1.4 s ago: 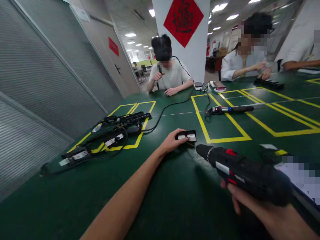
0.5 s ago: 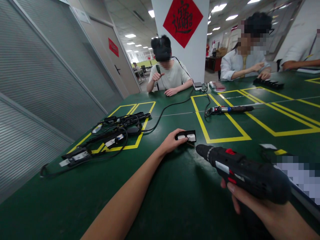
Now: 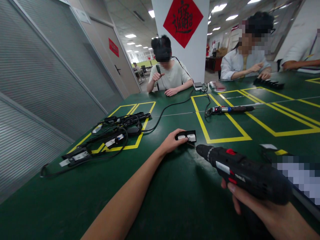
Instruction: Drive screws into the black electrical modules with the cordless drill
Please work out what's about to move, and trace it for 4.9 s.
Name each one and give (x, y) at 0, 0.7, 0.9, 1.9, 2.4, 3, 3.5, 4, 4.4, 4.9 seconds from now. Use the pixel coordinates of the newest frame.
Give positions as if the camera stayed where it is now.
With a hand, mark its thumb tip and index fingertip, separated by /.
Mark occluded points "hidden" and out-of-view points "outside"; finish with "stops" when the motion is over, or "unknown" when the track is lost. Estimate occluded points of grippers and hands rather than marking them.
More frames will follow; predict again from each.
right hand: (233, 184)/(239, 209) (232, 182)/(241, 209) (231, 181)/(240, 210) (232, 181)/(223, 173) (232, 180)/(225, 174) (232, 182)/(225, 179) (230, 183)/(238, 211) stops

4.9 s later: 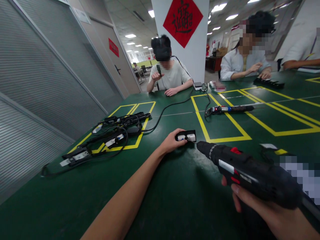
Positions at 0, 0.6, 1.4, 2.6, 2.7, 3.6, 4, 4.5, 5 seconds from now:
right hand: (234, 184)/(239, 208) (234, 181)/(229, 191) (233, 178)/(236, 200) (234, 179)/(227, 185) (234, 178)/(226, 185) (234, 182)/(234, 197) (233, 180)/(230, 193) (231, 183)/(234, 201) (231, 182)/(235, 202)

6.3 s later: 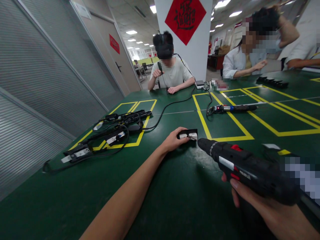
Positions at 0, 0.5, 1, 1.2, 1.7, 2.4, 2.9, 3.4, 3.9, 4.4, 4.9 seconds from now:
right hand: (235, 185)/(238, 204) (233, 182)/(238, 202) (232, 184)/(237, 202) (232, 185)/(235, 202) (233, 184)/(237, 203) (233, 182)/(238, 201) (235, 181)/(241, 205) (236, 181)/(236, 195) (234, 186)/(226, 187) (229, 180)/(226, 183) (233, 177)/(231, 186)

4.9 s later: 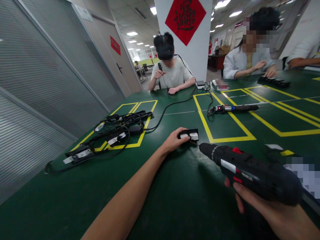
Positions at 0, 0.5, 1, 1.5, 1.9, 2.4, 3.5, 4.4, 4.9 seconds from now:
right hand: (235, 179)/(232, 188) (235, 182)/(230, 186) (232, 179)/(233, 191) (236, 184)/(240, 211) (237, 184)/(240, 208) (237, 182)/(235, 203) stops

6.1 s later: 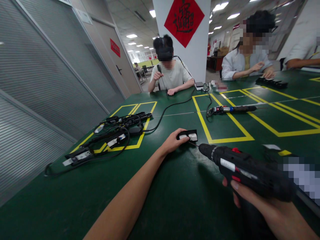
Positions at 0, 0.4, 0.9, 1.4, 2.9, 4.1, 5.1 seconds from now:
right hand: (237, 181)/(233, 197) (235, 182)/(234, 199) (235, 181)/(236, 198) (234, 179)/(227, 183) (236, 181)/(234, 198) (234, 179)/(227, 185) (233, 180)/(232, 197)

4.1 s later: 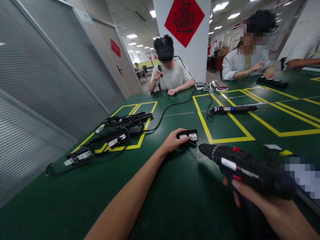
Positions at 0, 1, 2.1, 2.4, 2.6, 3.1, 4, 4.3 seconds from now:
black cordless drill: (249, 170) (248, 170) (252, 177) (223, 174) (207, 178) (210, 185) stops
left hand: (189, 139)/(188, 132) (189, 140)/(189, 132) (189, 141)/(188, 132) (189, 141)/(188, 132) (188, 140)/(186, 130) (186, 138)/(186, 128) (180, 136)/(179, 127) (151, 151)/(153, 143)
right hand: (235, 179)/(228, 185) (234, 180)/(233, 196) (240, 191)/(232, 159) (230, 182)/(221, 148) (223, 194)/(207, 157) (196, 139)/(196, 129) (192, 134)/(192, 128) (192, 135)/(192, 129)

